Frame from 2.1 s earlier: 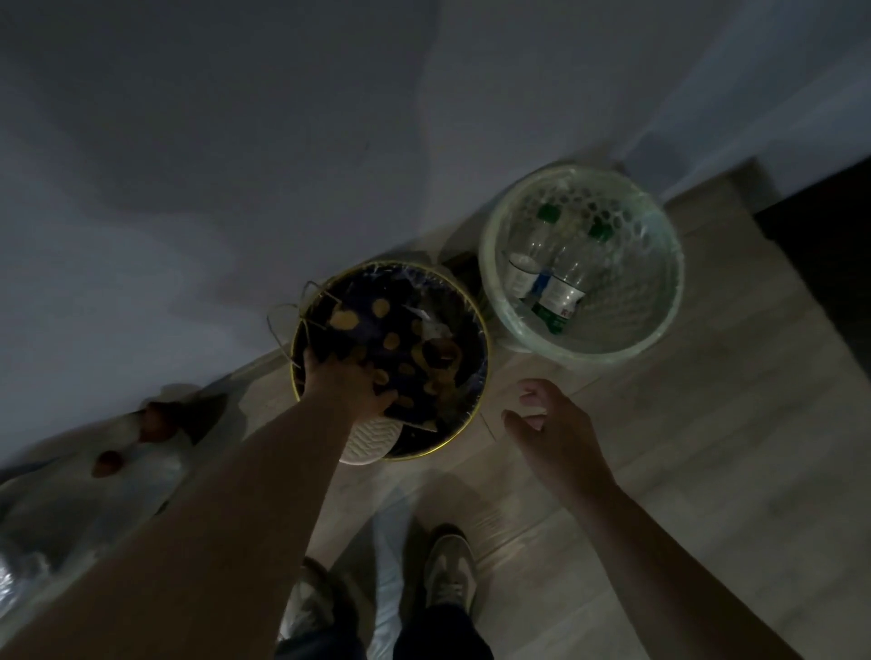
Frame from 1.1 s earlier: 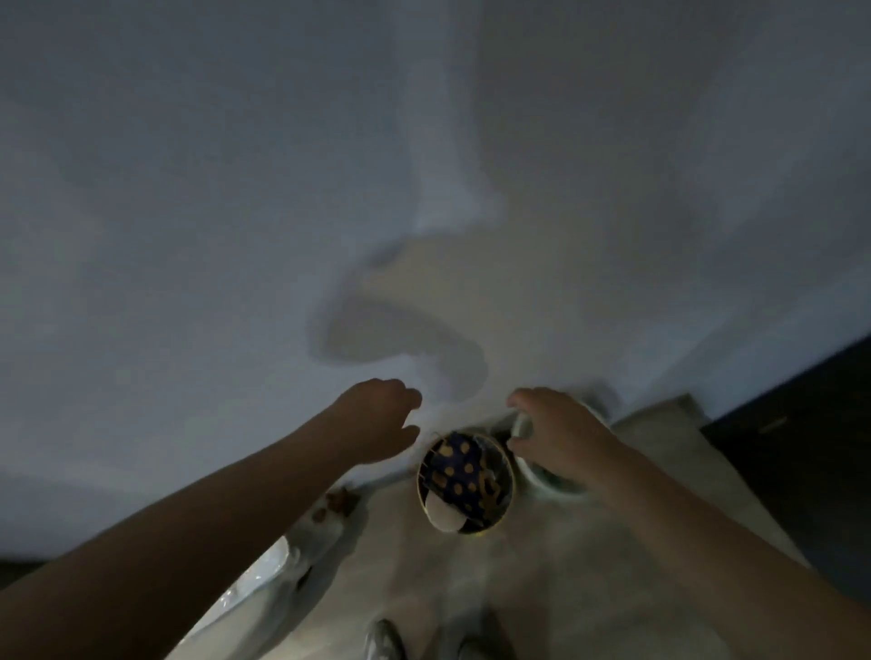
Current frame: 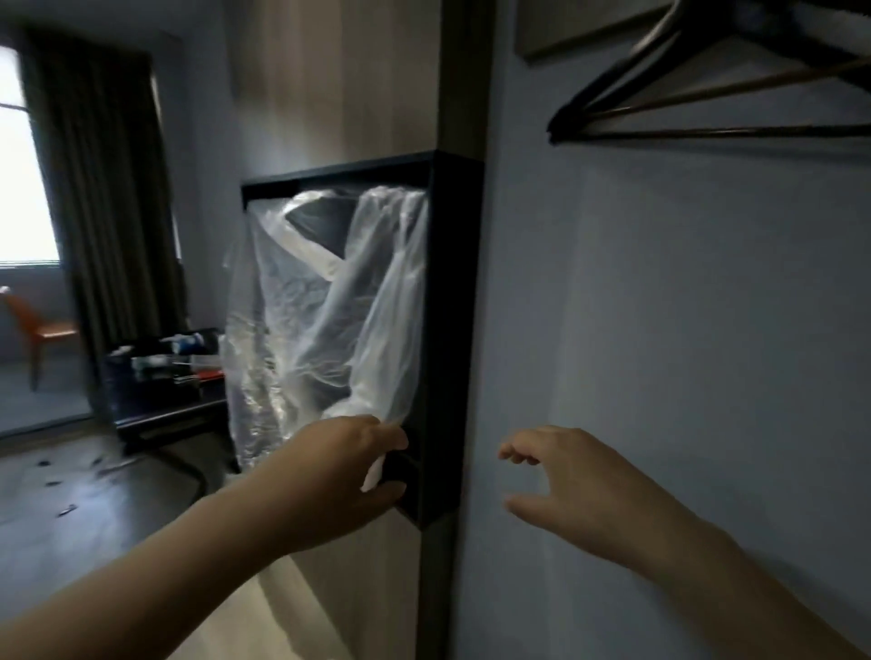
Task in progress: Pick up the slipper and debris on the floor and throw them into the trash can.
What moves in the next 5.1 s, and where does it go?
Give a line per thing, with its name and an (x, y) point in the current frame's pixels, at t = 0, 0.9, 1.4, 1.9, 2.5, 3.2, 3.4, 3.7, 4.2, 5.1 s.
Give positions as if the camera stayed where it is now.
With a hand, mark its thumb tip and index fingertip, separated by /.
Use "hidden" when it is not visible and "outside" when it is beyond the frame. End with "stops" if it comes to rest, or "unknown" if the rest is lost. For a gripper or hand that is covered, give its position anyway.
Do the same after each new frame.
left hand: (410, 483)/(422, 439) outside/(4, 398) outside outside outside outside outside outside outside outside
right hand: (493, 488)/(482, 441) (77, 392)/(75, 374) outside outside outside outside outside outside outside outside

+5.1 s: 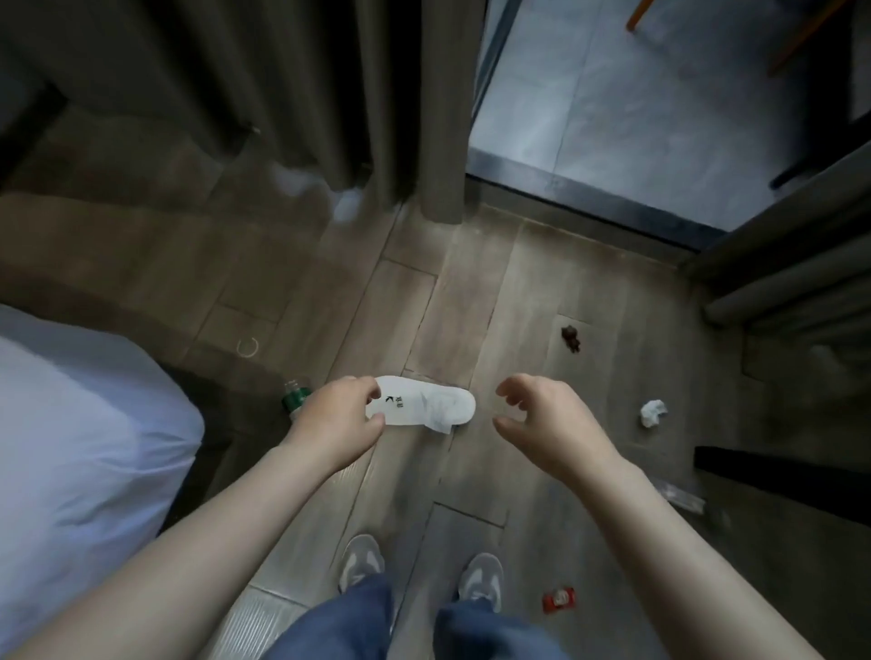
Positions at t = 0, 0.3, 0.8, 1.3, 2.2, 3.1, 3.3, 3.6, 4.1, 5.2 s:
white disposable slipper: (419, 403) (419, 403) (419, 403) (409, 402) (404, 400) (403, 401) (406, 406) (406, 395) (409, 391) (477, 414)
crumpled white tissue ball: (653, 412) (653, 412) (653, 412) (653, 412) (653, 412) (653, 412) (653, 412) (653, 412) (653, 412) (623, 397)
left hand: (380, 406)/(378, 388) (382, 398)/(381, 387) (379, 406)/(379, 394) (334, 390)/(327, 380) (287, 363)/(277, 358) (355, 381)/(355, 375) (392, 397)/(396, 390) (417, 412)/(423, 403) (432, 405)/(431, 395) (507, 406)/(502, 396)
right hand: (498, 414)/(497, 388) (456, 404)/(454, 388) (439, 413)/(438, 391) (433, 414)/(439, 386) (429, 378)/(428, 382) (437, 392)/(432, 390) (446, 393)/(446, 381) (468, 405)/(470, 393) (497, 416)/(499, 404) (599, 409)/(612, 400)

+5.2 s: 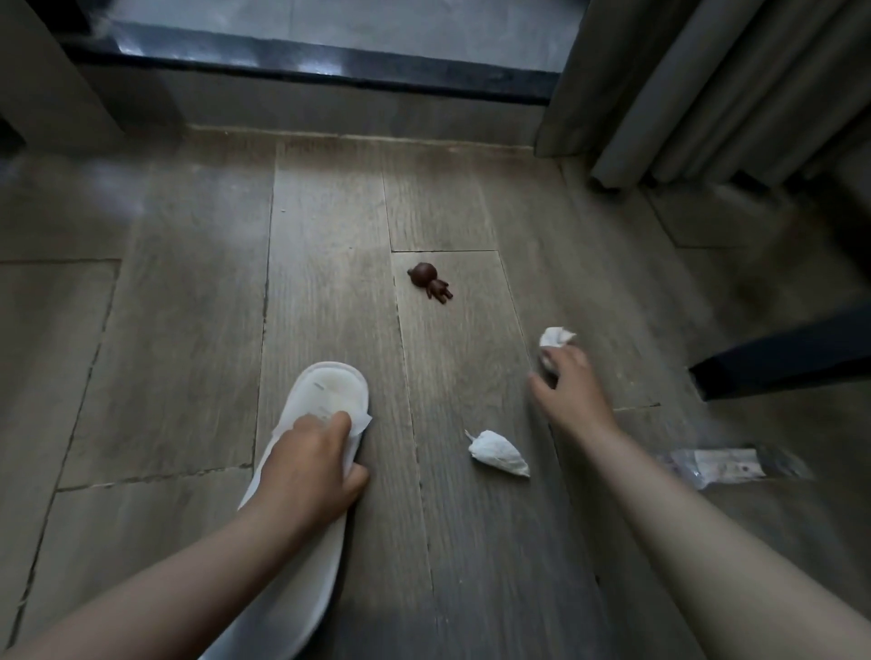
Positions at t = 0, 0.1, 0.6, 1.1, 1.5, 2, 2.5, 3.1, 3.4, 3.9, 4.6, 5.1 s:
white disposable slipper: (288, 510) (289, 511) (284, 517) (378, 585) (387, 601) (379, 605) (363, 601) (372, 594) (370, 592) (359, 583) (274, 524) (273, 521)
crumpled white tissue ball: (555, 342) (523, 351) (520, 422) (659, 647) outside outside outside (737, 582) (751, 550) (700, 539) (624, 522) (624, 522)
tapered white tissue wad: (498, 453) (498, 453) (517, 449) outside outside outside outside (757, 585) (758, 577) (705, 563) (662, 613) (662, 613)
red ketchup packet: hidden hidden hidden outside outside outside outside (722, 647) (703, 581) (649, 571) (616, 598) (616, 598)
brown bear figurine: (429, 280) (429, 280) (429, 280) (429, 280) (429, 280) (429, 280) (429, 280) (429, 280) (429, 280) (429, 280) (429, 280) (437, 319)
left hand: (357, 455)/(336, 439) (356, 457)/(336, 442) (351, 466)/(334, 451) (475, 609)/(461, 573) (479, 644)/(468, 603) (479, 647)/(471, 598) (465, 647)/(460, 591) (474, 618)/(463, 575) (471, 616)/(465, 574) (463, 609)/(455, 568) (369, 517)/(367, 485) (370, 516)/(367, 484)
right hand: (530, 376)/(542, 353) (497, 389)/(512, 358) (524, 464)/(522, 433) outside/(664, 659) outside outside outside (732, 588)/(753, 565) (736, 577)/(742, 560) (665, 564)/(671, 530) (451, 334)/(451, 298) (442, 353)/(438, 347)

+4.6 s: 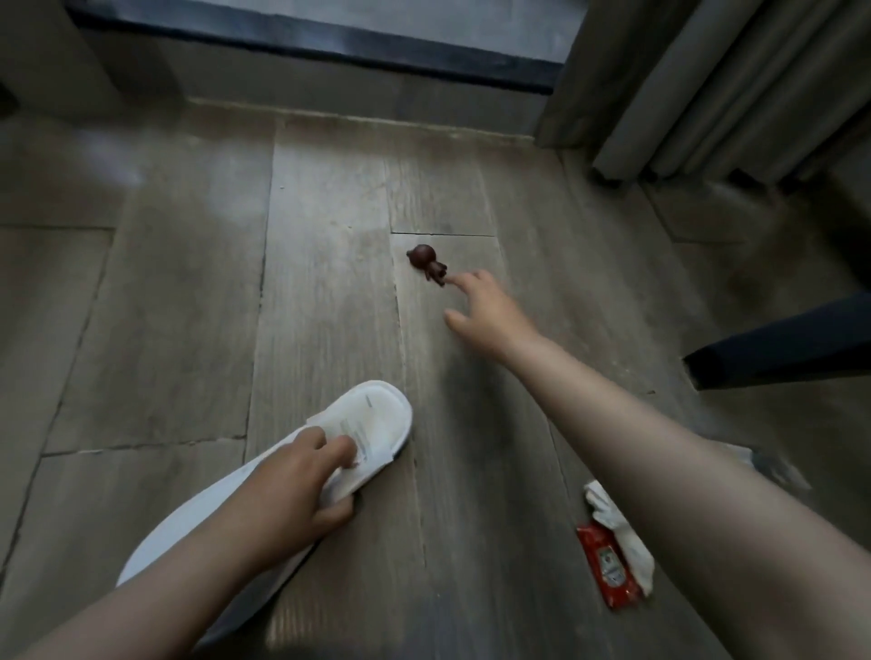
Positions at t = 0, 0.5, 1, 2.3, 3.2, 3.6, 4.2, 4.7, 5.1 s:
white disposable slipper: (265, 493) (264, 491) (276, 501) (320, 522) (322, 523) (319, 522) stops
tapered white tissue wad: (636, 558) (636, 558) (636, 558) (636, 558) (636, 558) (636, 558) (533, 550) (494, 510) (494, 510)
brown bear figurine: (427, 263) (433, 300) (502, 505) (576, 600) (576, 600) (576, 600) (541, 579) hidden hidden
white rabbit figurine: (728, 563) (728, 563) (728, 563) (710, 570) (608, 573) (608, 573) (563, 568) (536, 550) (532, 547)
clear printed snack wrapper: (749, 459) (749, 459) (749, 459) (749, 459) (729, 473) (632, 494) (571, 506) (605, 581) (596, 574)
left hand: (362, 489)/(360, 459) (362, 489)/(360, 458) (379, 521)/(375, 482) (412, 551)/(407, 515) (412, 550)/(409, 516) (412, 550)/(408, 515) (409, 550)/(402, 513) (408, 558)/(403, 518) (410, 557)/(405, 517)
right hand: (449, 312)/(449, 278) (438, 333)/(434, 328) (513, 516)/(523, 458) (628, 576)/(722, 532) (634, 455)/(667, 425) (585, 536)/(645, 450) (529, 590)/(549, 488) (515, 551)/(540, 505) (515, 559)/(535, 523)

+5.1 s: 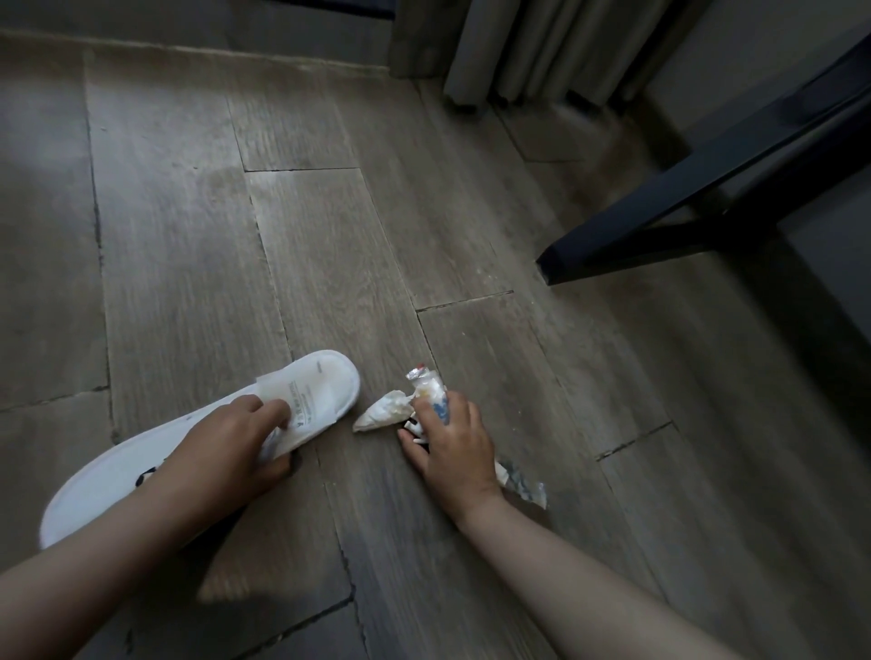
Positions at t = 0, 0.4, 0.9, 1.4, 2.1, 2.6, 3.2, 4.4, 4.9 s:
white disposable slipper: (197, 438) (199, 440) (200, 444) (174, 446) (163, 450) (150, 454) (142, 438) hidden hidden
tapered white tissue wad: (382, 411) (382, 411) (382, 411) (382, 411) (363, 424) (363, 421) (362, 419) hidden hidden
brown bear figurine: hidden hidden hidden (413, 422) (366, 405) (365, 402) (365, 395) hidden hidden
white rabbit figurine: (414, 429) (425, 424) (439, 418) (438, 422) (391, 408) (388, 411) (381, 401) hidden hidden
clear printed snack wrapper: (470, 438) (476, 446) (443, 386) (444, 383) (392, 372) (388, 375) (378, 366) hidden hidden
left hand: (299, 455)/(291, 425) (297, 454)/(287, 424) (303, 450)/(288, 421) (279, 450)/(266, 420) (264, 449)/(256, 421) (253, 445)/(242, 427) (231, 430)/(219, 429) unknown
right hand: (403, 443)/(418, 411) (404, 448)/(420, 416) (426, 422)/(427, 405) (414, 440)/(427, 405) (370, 422)/(381, 393) (368, 423)/(376, 400) (356, 417)/(370, 407) unknown

